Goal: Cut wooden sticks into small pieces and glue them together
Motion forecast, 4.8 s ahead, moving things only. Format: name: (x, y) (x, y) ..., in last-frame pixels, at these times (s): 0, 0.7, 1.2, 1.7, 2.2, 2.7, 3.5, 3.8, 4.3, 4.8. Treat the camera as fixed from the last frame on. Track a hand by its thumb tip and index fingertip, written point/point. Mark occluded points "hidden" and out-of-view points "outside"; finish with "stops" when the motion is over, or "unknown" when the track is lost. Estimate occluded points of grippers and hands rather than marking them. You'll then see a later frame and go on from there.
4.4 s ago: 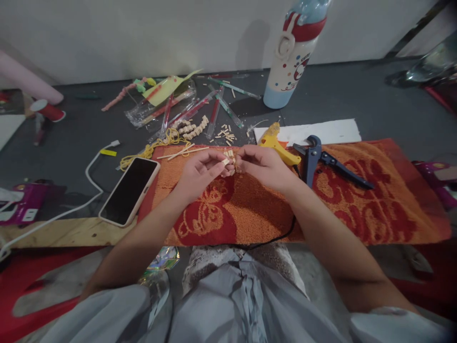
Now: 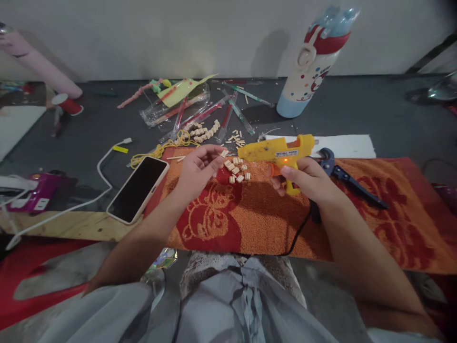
yellow hot glue gun: (281, 154) (281, 156) (283, 155) (282, 154) (294, 144) (282, 153) stops
small block of glued wooden sticks: (224, 153) (226, 156) (227, 156) (227, 155) (226, 154) (223, 151) (219, 149) (222, 149) (223, 151) (231, 160)
left hand: (227, 158)/(224, 152) (232, 161)/(227, 155) (230, 161)/(226, 154) (231, 161)/(226, 155) (229, 159)/(225, 153) (226, 156)/(222, 150) (223, 152)/(220, 148) (223, 153)/(222, 149) (225, 154)/(223, 151) (234, 163)/(232, 160)
right hand: (280, 169)/(276, 182) (279, 170)/(278, 185) (282, 170)/(282, 184) (281, 170)/(281, 183) (286, 156)/(286, 165) (283, 166)/(286, 152) (235, 178)/(239, 178) (235, 176)/(239, 177) (232, 178)/(236, 179) (242, 170)/(242, 174)

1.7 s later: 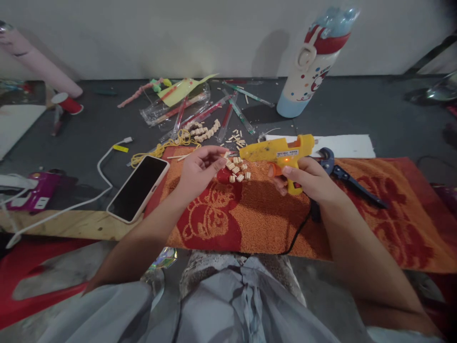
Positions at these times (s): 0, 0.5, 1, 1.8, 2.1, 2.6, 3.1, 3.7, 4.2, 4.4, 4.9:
yellow hot glue gun: (282, 153) (294, 143) (282, 153) (282, 149) stops
small block of glued wooden sticks: (227, 154) (226, 153) (223, 150) (220, 148) (223, 148) (223, 150) (232, 159) (239, 167) (239, 167) (239, 169) (240, 170)
small cut wooden piece: hidden hidden hidden hidden hidden (232, 172) (239, 167) (242, 167) hidden hidden hidden
left hand: (231, 160)/(227, 154) (230, 158)/(225, 153) (226, 155)/(222, 149) (223, 152)/(221, 147) (223, 152)/(223, 148) (225, 153)/(223, 150) (234, 162)/(232, 160) (244, 171)/(238, 170) (243, 172)/(235, 168) (242, 175)/(235, 169) (241, 177)/(238, 172)
right hand: (282, 168)/(281, 182) (287, 155)/(286, 164) (283, 165)/(286, 152) (235, 177)/(239, 178) (235, 175)/(239, 177) (232, 177)/(236, 179) (242, 170)/(243, 173) (246, 165)/(236, 167) (244, 166)/(238, 164) (242, 168)/(239, 167) (241, 172)/(239, 169)

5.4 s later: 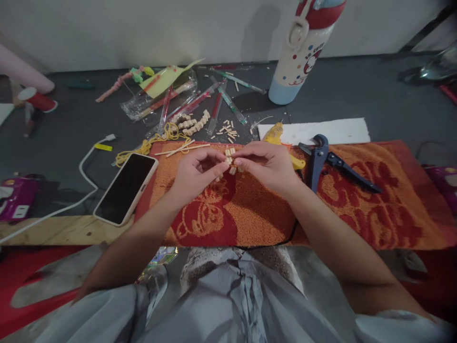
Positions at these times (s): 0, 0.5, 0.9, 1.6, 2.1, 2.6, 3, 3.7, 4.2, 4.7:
right hand: (233, 161)/(230, 161) (230, 164)/(230, 162) (230, 166)/(229, 164) (230, 166)/(232, 164) (230, 166)/(232, 165) (230, 166)/(232, 165) (230, 165)/(231, 165) (233, 163)/(232, 168) (232, 164)/(234, 169) (232, 166)/(234, 172)

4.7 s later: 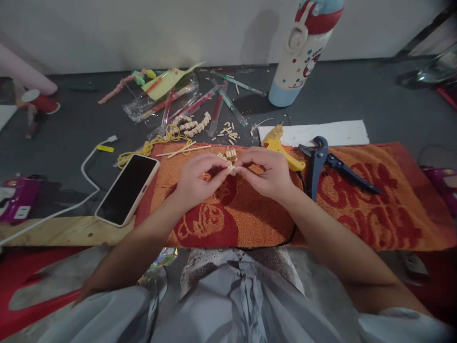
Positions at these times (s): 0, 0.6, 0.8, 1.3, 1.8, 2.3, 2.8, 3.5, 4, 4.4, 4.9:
yellow hot glue gun: (276, 142) (276, 142) (276, 142) (276, 142) (276, 142) (276, 142) (276, 142) (273, 142) (275, 141) (302, 107) (274, 137)
small block of glued wooden sticks: (231, 168) (232, 168) (231, 168) (232, 168) (229, 157) (232, 163) (231, 166) (226, 160) (224, 157) (222, 154) (209, 141)
left hand: (229, 169)/(228, 170) (230, 170)/(228, 172) (230, 170)/(228, 172) (231, 171)/(229, 173) (228, 163)/(223, 163) (228, 163)/(229, 163) (232, 166)/(229, 169) (228, 162)/(224, 164) (225, 158)/(223, 161) (225, 156)/(220, 158) (210, 147)/(207, 143)
right hand: (233, 167)/(235, 174) (234, 167)/(236, 173) (234, 167)/(236, 173) (234, 168)/(236, 174) (235, 161)/(230, 163) (230, 165)/(229, 163) (232, 168)/(230, 166) (267, 153)/(276, 145) (276, 153)/(284, 152) (287, 122)/(287, 128) (269, 152)/(269, 173)

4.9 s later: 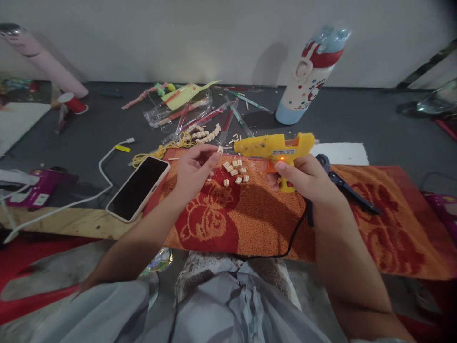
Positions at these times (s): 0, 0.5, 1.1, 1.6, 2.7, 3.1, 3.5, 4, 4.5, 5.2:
yellow hot glue gun: (280, 152) (278, 153) (278, 152) (279, 152) (281, 151) (281, 150) (284, 142) (276, 155) (279, 154) (279, 154)
small block of glued wooden sticks: (220, 150) (222, 151) (222, 151) (222, 152) (223, 154) (223, 154) (221, 151) (213, 145) (204, 137) (202, 136)
left hand: (221, 155)/(217, 151) (222, 156)/(219, 153) (222, 156)/(219, 153) (221, 156)/(219, 153) (221, 158)/(221, 155) (223, 159)/(221, 155) (221, 156)/(219, 152) (214, 149)/(211, 146) (203, 142)/(203, 139) (202, 138)/(203, 139)
right hand: (274, 164)/(273, 183) (271, 165)/(273, 187) (271, 165)/(275, 186) (274, 164)/(277, 188) (274, 164)/(278, 187) (276, 162)/(279, 185) (274, 155)/(281, 150) (274, 164)/(279, 155) (222, 184)/(224, 179) (208, 180)/(209, 177)

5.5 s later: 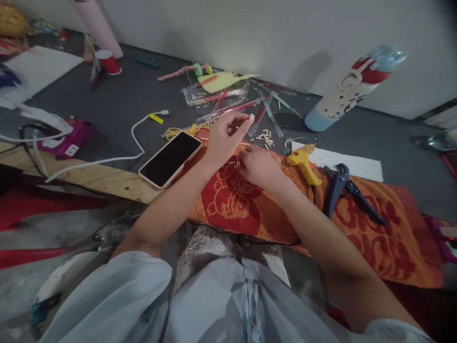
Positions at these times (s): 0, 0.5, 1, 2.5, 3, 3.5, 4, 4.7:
small block of glued wooden sticks: (251, 117) (256, 121) (274, 149) (281, 156) (280, 156) stops
small cut wooden piece: (239, 162) (258, 156) (277, 152) (287, 156) hidden hidden hidden hidden
left hand: (254, 120)/(250, 121) (258, 125)/(254, 126) (276, 152)/(271, 150) (282, 159)/(273, 158) (277, 160)/(271, 157) (277, 160)/(273, 158) (276, 161)/(274, 159) (273, 161)/(272, 159)
right hand: (239, 165)/(240, 163) (257, 162)/(256, 157) (277, 160)/(277, 159) (288, 155)/(284, 153) (285, 157)/(282, 154) (285, 157)/(281, 156) (282, 157)/(280, 156) (279, 158)/(278, 157)

